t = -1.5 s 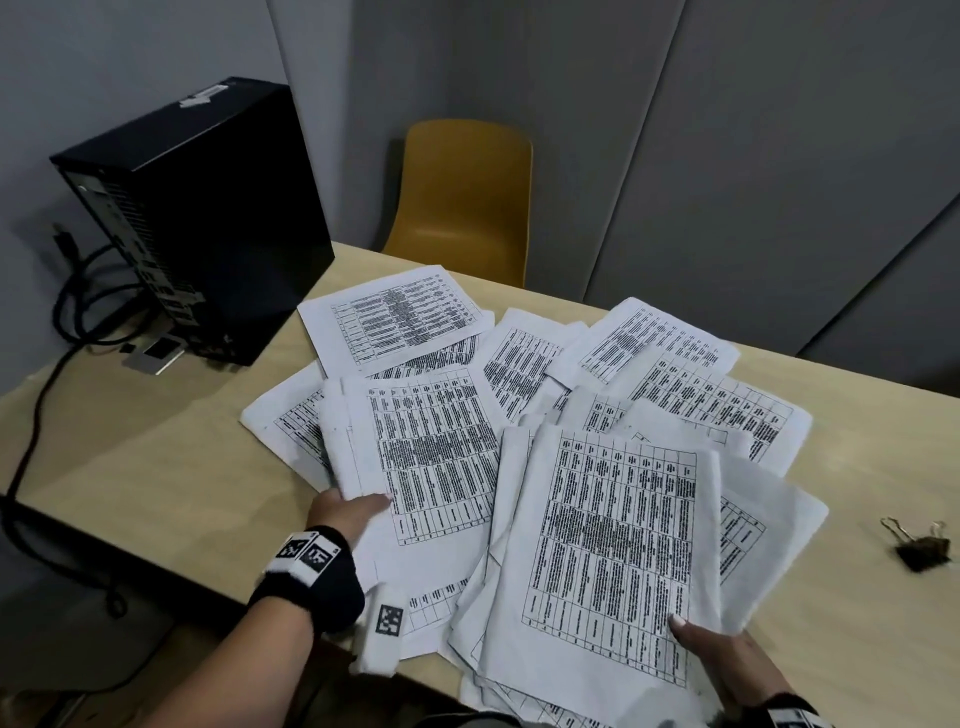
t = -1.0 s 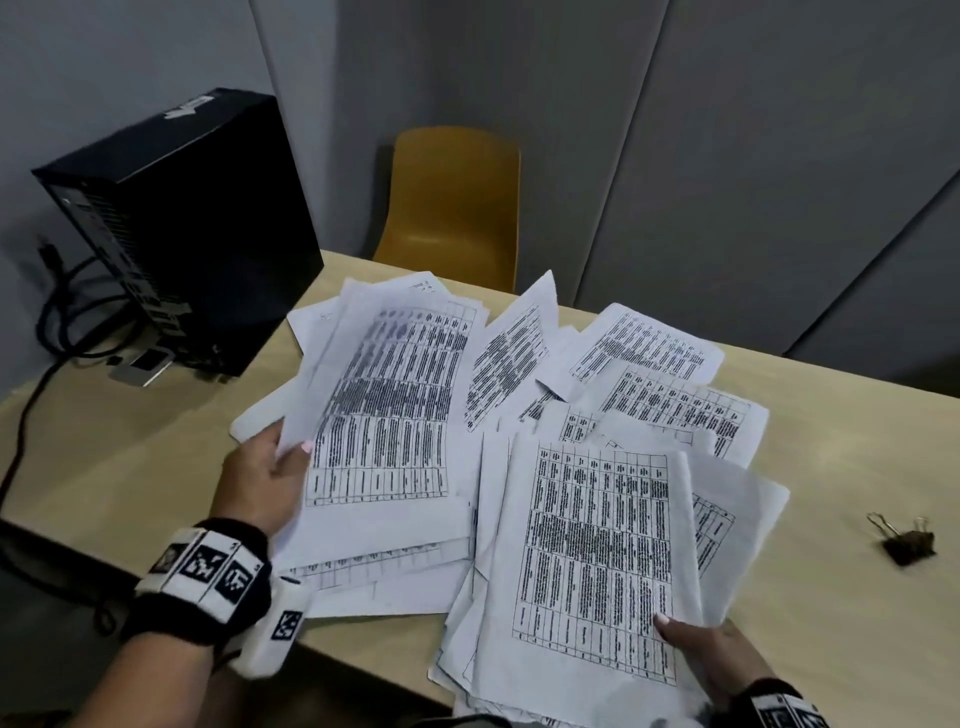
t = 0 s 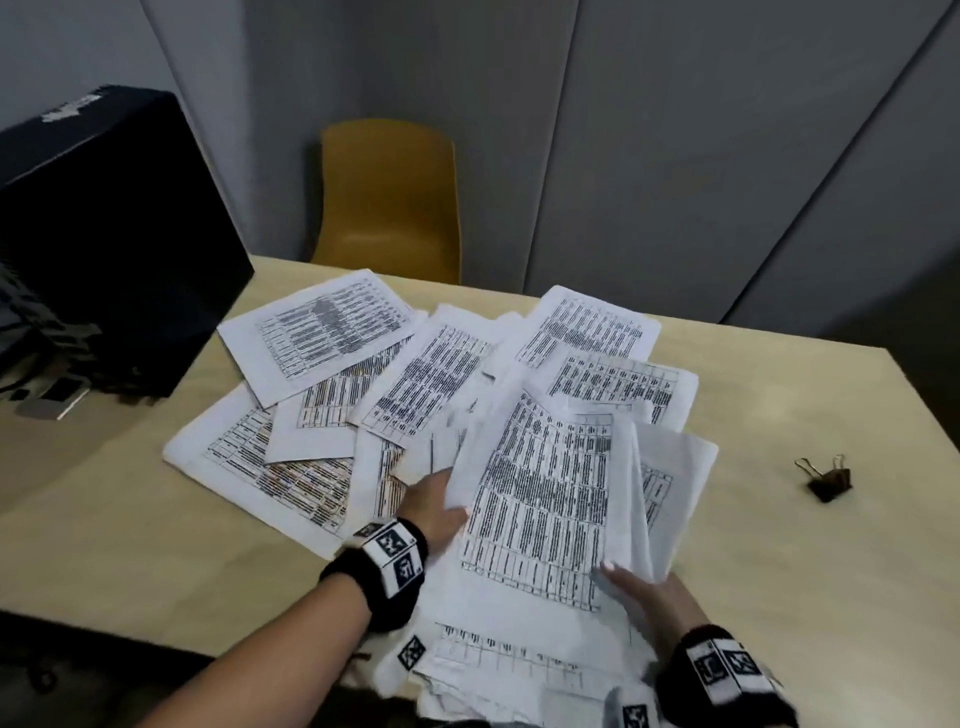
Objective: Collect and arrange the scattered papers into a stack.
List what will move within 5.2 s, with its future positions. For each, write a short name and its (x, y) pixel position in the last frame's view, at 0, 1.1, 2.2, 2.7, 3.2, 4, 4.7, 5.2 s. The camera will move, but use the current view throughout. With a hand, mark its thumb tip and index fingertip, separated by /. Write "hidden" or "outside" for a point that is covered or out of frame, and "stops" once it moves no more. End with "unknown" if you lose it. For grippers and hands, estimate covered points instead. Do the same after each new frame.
stack of printed papers: (555, 510) (594, 492) (524, 509) (415, 472) (385, 463) (399, 489) (410, 494) (499, 498)
printed paper sheet: (582, 330) (582, 330) (582, 330) (587, 335) (573, 366) (549, 485) (537, 450) hidden
printed paper sheet: (427, 375) (421, 447) hidden hidden hidden hidden hidden hidden
printed paper sheet: (378, 480) (388, 611) hidden hidden hidden hidden hidden hidden
left hand: (463, 506)/(457, 478) (369, 502)/(366, 496) (439, 538)/(436, 514) (331, 532)/(340, 512) (311, 519)/(323, 509) (326, 544)/(334, 527) (329, 549)/(335, 533) (418, 531)/(417, 517)
right hand: (603, 564)/(613, 576) (615, 578)/(621, 576) (563, 570)/(575, 565) (598, 408)/(615, 391) (547, 489)/(553, 489) (564, 504)/(600, 477) (495, 487)/(538, 491) (551, 552)/(556, 525)

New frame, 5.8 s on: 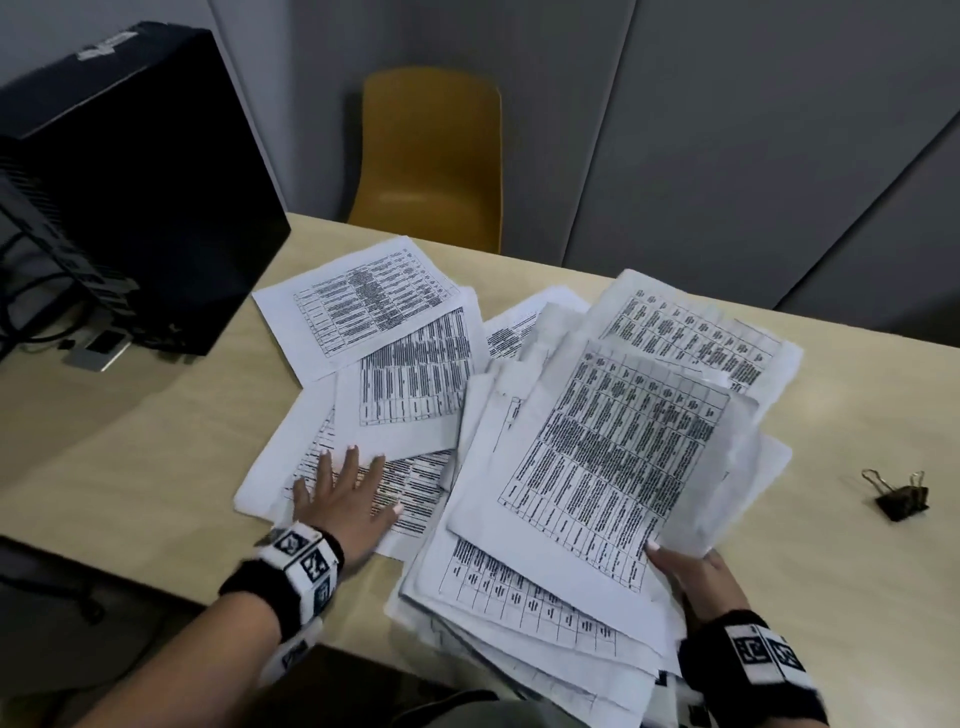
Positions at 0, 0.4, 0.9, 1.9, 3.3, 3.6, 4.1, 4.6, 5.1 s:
stack of printed papers: (600, 480) (604, 482) (601, 484) (602, 483) (579, 502) (585, 513) (608, 491) (625, 487) (649, 489)
printed paper sheet: (360, 300) (360, 300) (363, 297) (393, 433) (574, 466) (610, 485) hidden hidden hidden
printed paper sheet: (413, 378) (406, 407) (408, 413) (385, 338) hidden hidden hidden hidden hidden
printed paper sheet: (345, 473) (351, 495) (349, 526) (329, 553) hidden hidden hidden hidden hidden
printed paper sheet: (525, 320) (525, 320) (525, 320) (525, 320) (525, 320) (525, 320) (513, 333) (507, 333) (516, 336)
left hand: (398, 500)/(378, 451) (326, 456)/(283, 428) (367, 405)/(338, 376) (317, 494)/(219, 504) (460, 489)/(457, 453) (507, 512)/(495, 468) (463, 398)/(457, 380) (436, 410)/(428, 391) (459, 407)/(438, 393)
right hand: (647, 547)/(660, 556) (653, 546)/(682, 560) (642, 554)/(646, 541) (642, 553)/(642, 543) (640, 526)/(644, 547) (622, 537)/(638, 524) (632, 554)/(640, 581) (648, 548)/(655, 567) (664, 557)/(656, 566)

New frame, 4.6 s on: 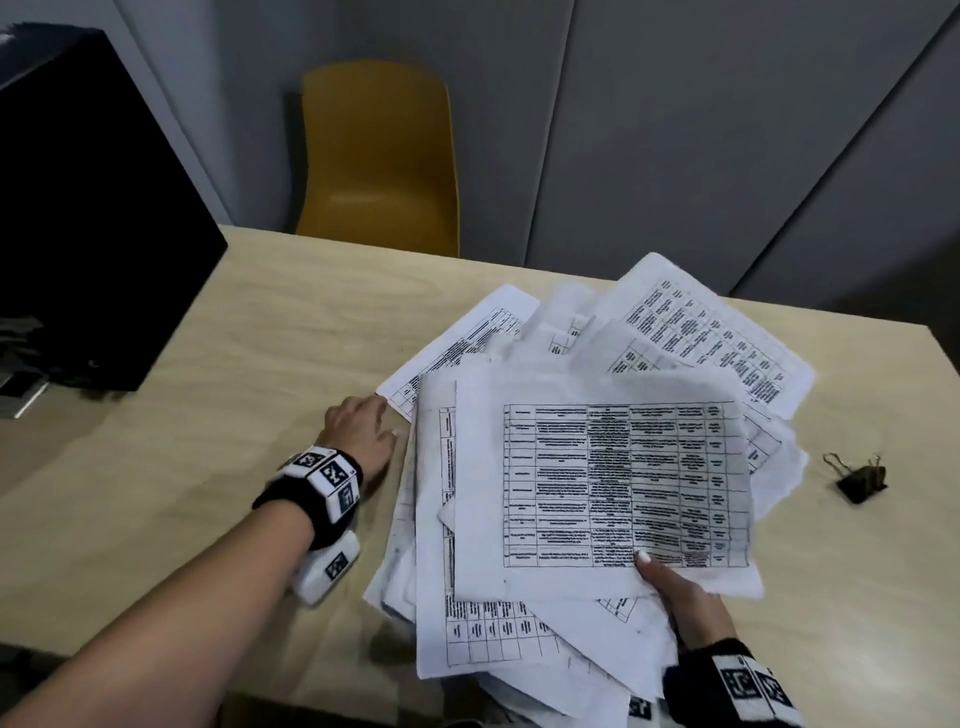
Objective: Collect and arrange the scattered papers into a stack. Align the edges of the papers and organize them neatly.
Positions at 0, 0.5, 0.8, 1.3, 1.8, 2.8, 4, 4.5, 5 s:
stack of printed papers: (593, 495) (617, 494) (616, 492) (581, 509) (524, 513) (566, 328) (575, 323) (571, 332) (561, 370)
printed paper sheet: (458, 348) (468, 350) (406, 494) hidden hidden hidden hidden hidden hidden
left hand: (393, 430)/(384, 409) (418, 424)/(396, 410) (401, 544)/(403, 515) (462, 556)/(456, 527) (407, 573)/(405, 535) (405, 416)/(388, 391) (409, 394)/(393, 340) (423, 400)/(416, 357) (438, 418)/(423, 393)
right hand: (618, 561)/(629, 574) (635, 568)/(630, 573) (641, 566)/(642, 587) (619, 576)/(621, 586) (589, 558)/(615, 566) (638, 453)/(644, 436) (649, 427)/(673, 393) (661, 442)/(683, 371) (653, 463)/(658, 396)

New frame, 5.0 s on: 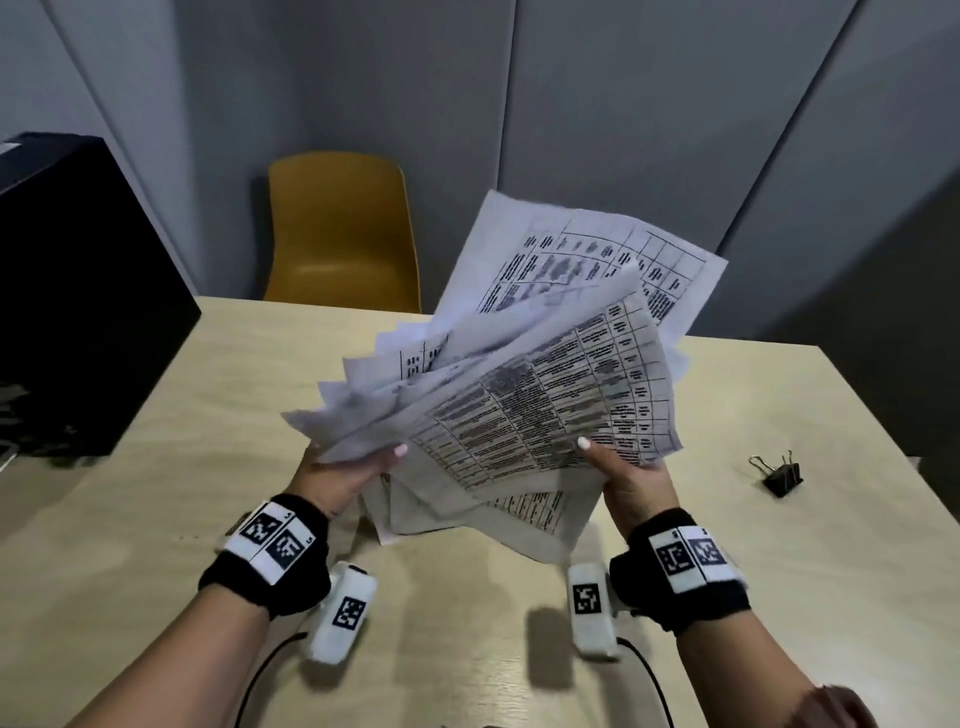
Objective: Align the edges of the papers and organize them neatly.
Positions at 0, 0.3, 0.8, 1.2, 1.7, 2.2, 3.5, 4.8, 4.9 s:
stack of printed papers: (510, 390) (519, 392) (477, 504) (468, 553) (465, 544) (464, 535) (472, 399) (487, 389) (482, 413)
left hand: (409, 443)/(395, 422) (412, 460)/(392, 424) (404, 518)/(395, 484) (403, 533)/(402, 533) (397, 569)/(391, 537) (391, 541)/(394, 514) (388, 435)/(377, 403) (389, 403)/(374, 371) (393, 425)/(352, 354)
right hand: (586, 454)/(591, 406) (585, 446)/(599, 406) (554, 469)/(576, 444) (573, 507)/(578, 511) (527, 489)/(566, 462) (529, 507)/(543, 505) (523, 445)/(550, 431) (557, 435)/(568, 414) (559, 449)/(572, 419)

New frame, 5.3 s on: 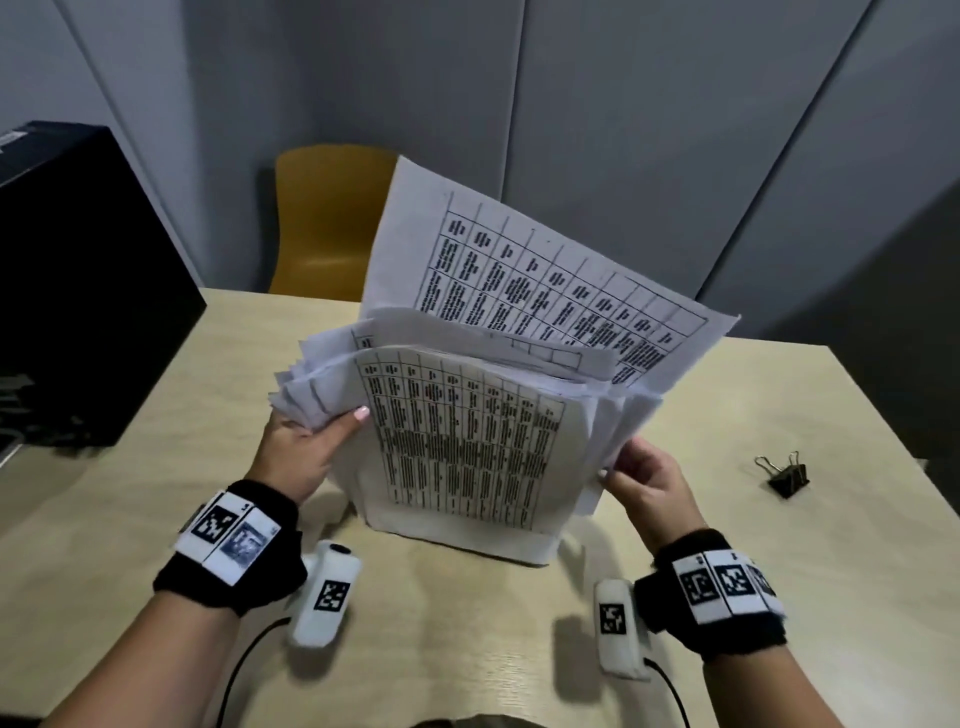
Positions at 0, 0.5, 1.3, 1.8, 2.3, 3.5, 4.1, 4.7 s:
stack of printed papers: (473, 413) (474, 416) (466, 420) (463, 428) (453, 421) (428, 412) (415, 422) (415, 447)
left hand: (365, 409)/(359, 386) (370, 415)/(369, 385) (359, 409)/(351, 382) (394, 412)/(383, 392) (355, 408)/(352, 402) (371, 420)/(362, 404) (367, 451)/(359, 398) (366, 436)/(372, 391)
right hand: (589, 478)/(585, 456) (645, 392)/(626, 370) (587, 427)/(588, 408) (571, 363)/(565, 358) (547, 446)/(555, 381) (458, 349)/(485, 235) (456, 340)/(469, 208) (382, 394)/(390, 298)

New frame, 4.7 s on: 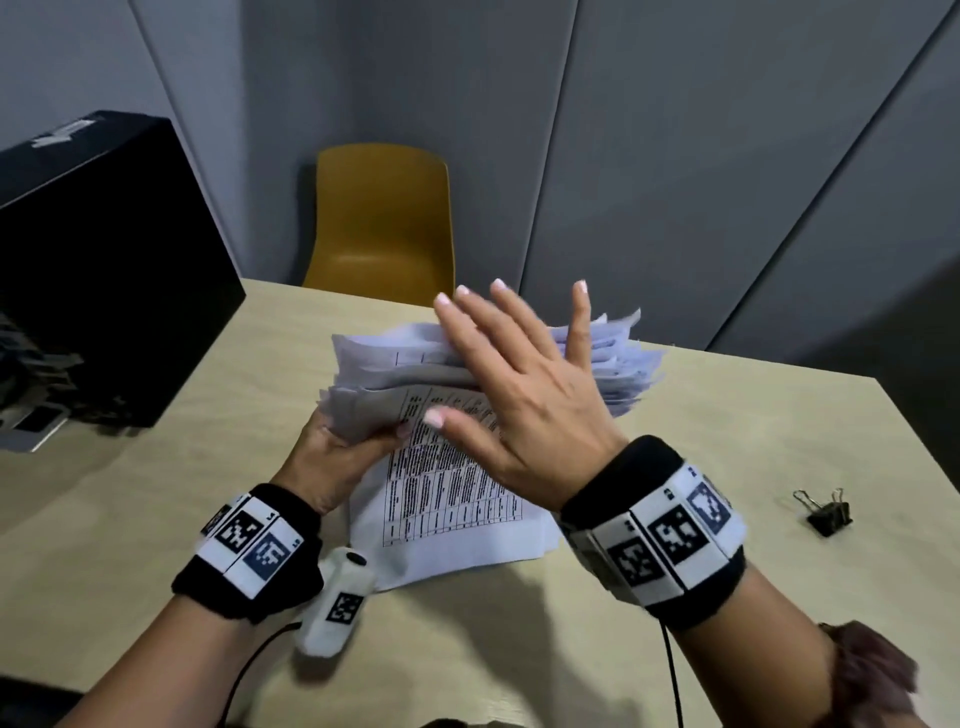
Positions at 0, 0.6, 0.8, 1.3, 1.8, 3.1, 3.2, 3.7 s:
stack of printed papers: (458, 458) (482, 453) (489, 419) (513, 420) (520, 443) (522, 444) (520, 449) (518, 463)
left hand: (411, 444)/(415, 396) (415, 429)/(401, 414) (414, 395)/(399, 401) (439, 402)/(435, 387) (449, 417)/(431, 381) (394, 322)/(402, 340) (383, 323)/(396, 341) (485, 470)/(443, 355)
right hand: (430, 402)/(442, 305) (558, 456)/(585, 362) (566, 415)/(579, 385) (575, 432)/(586, 421) (580, 445)/(600, 419) (650, 348)/(650, 366) (656, 352)/(649, 372) (698, 318)/(690, 396)

